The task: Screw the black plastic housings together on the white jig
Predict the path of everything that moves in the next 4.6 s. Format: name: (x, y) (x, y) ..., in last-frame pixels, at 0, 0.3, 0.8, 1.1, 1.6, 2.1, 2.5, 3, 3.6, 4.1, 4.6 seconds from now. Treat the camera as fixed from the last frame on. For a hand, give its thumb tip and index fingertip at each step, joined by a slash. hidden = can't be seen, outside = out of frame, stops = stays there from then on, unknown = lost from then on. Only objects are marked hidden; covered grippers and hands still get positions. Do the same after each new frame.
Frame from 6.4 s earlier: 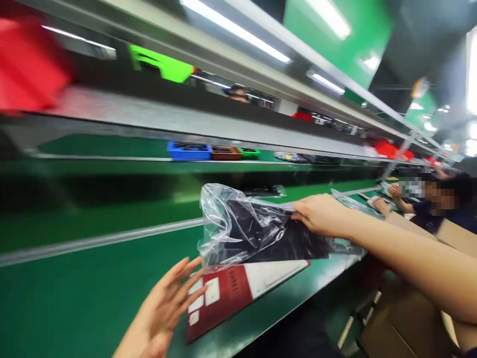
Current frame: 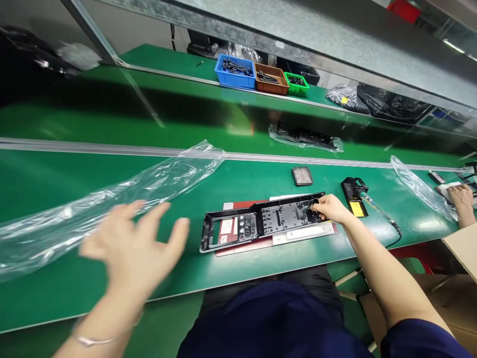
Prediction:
clear plastic bag: (112, 202) (152, 187) stops
handful of small metal screw inserts: hidden hidden hidden hidden hidden (299, 171) (283, 213) (285, 213) (288, 214) (288, 218) (288, 221)
left hand: (207, 225)/(196, 208) (295, 237)/(295, 218) (312, 241)/(303, 211) (305, 245)/(302, 214) (295, 246)/(301, 218) (285, 203)/(294, 203) (284, 205)/(290, 202) (283, 209)/(290, 203) (284, 205)/(296, 202) (288, 209)/(297, 205) (287, 213)/(293, 214)
right hand: (312, 208)/(321, 213) (316, 210)/(324, 216) (314, 186)/(316, 189) (298, 177)/(299, 172) (298, 178)/(300, 177) (300, 173)/(299, 173) (287, 211)/(283, 212) (301, 184)/(297, 186) (293, 210)/(288, 214) (295, 214)/(295, 218) (306, 202)/(304, 206)

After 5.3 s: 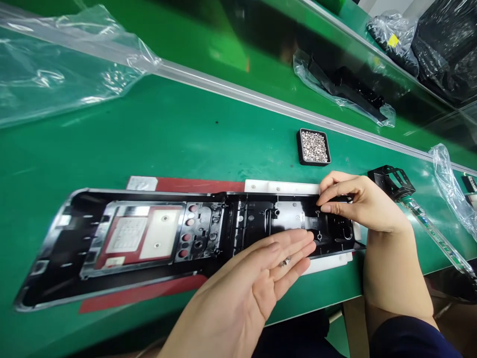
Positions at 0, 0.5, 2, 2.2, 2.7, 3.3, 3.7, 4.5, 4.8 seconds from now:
handful of small metal screw inserts: (285, 263) (286, 261) (283, 253) (283, 254) (284, 252) (282, 255) (277, 262) hidden hidden
left hand: (278, 247)/(295, 231) (275, 244)/(296, 229) (270, 248)/(287, 225) (270, 246)/(289, 225) (267, 242)/(290, 224) (272, 239)/(295, 228) (271, 237)/(291, 226) (269, 250)/(293, 236) (277, 261)/(301, 252)
right hand: (320, 209)/(318, 209) (323, 203)/(323, 207) (328, 232)/(319, 243) (333, 231)/(320, 241) (324, 231)/(329, 232) (317, 242)/(318, 246) (291, 257)/(274, 255) (299, 220)/(291, 227) (285, 209)/(282, 219)

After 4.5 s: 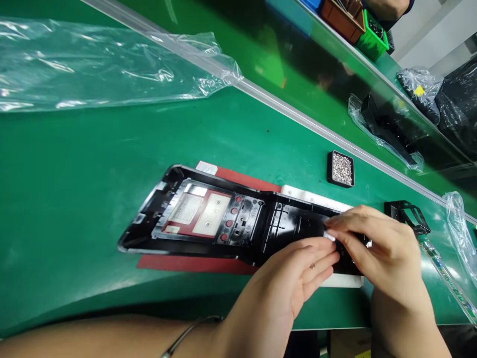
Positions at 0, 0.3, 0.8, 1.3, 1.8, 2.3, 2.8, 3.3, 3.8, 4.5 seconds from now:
left hand: (312, 249)/(331, 242) (317, 260)/(335, 259) (324, 257)/(340, 255) (317, 259)/(333, 259) (318, 262)/(335, 260) (310, 249)/(331, 248) (315, 253)/(331, 244) (317, 264)/(339, 266) outside outside
right hand: (335, 229)/(328, 234) (321, 217)/(316, 226) (325, 219)/(316, 224) (327, 225)/(319, 225) (324, 239)/(313, 223) (337, 278)/(330, 276) (326, 273)/(317, 267) (343, 278)/(340, 276) (314, 255)/(307, 247) (322, 261)/(311, 246)

